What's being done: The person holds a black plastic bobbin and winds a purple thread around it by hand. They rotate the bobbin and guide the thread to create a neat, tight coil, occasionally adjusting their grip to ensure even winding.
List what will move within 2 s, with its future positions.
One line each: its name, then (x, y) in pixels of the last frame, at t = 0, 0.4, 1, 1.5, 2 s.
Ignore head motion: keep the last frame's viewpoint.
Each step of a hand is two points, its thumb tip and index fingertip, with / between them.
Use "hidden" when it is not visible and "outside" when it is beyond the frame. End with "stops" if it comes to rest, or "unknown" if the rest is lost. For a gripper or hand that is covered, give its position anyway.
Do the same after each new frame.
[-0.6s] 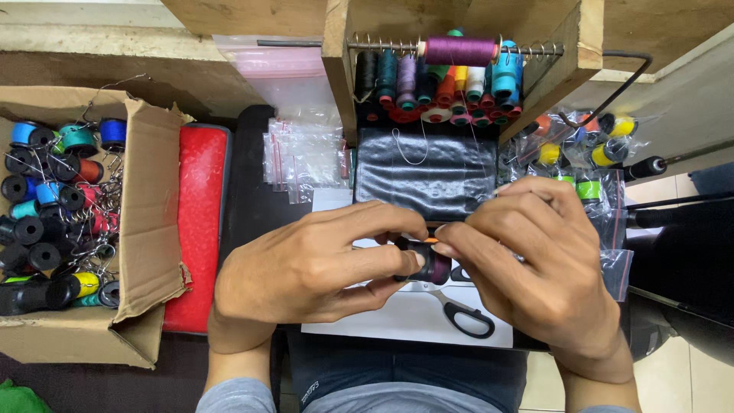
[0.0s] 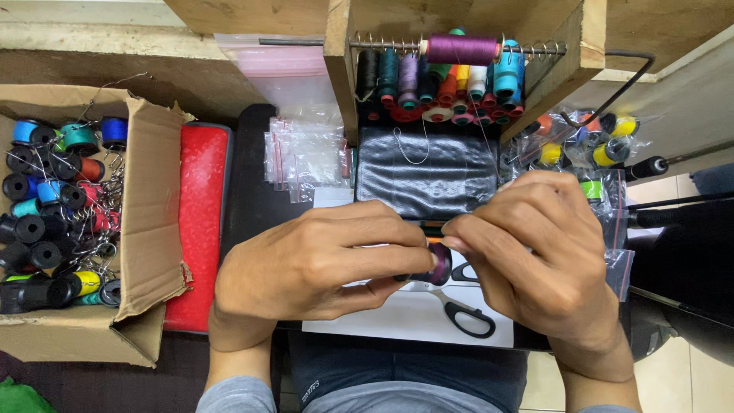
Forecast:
black plastic bobbin with purple thread: (428, 263) (429, 263) (420, 231) (422, 229) (425, 252)
left hand: (410, 272)/(433, 262) (404, 281)/(440, 265) (396, 254)/(420, 221) (401, 250)/(423, 223) (404, 265)/(417, 252)
right hand: (454, 231)/(455, 232) (449, 229)/(446, 224) (410, 248)/(422, 245) (443, 283)/(440, 269) (450, 251)/(446, 244)

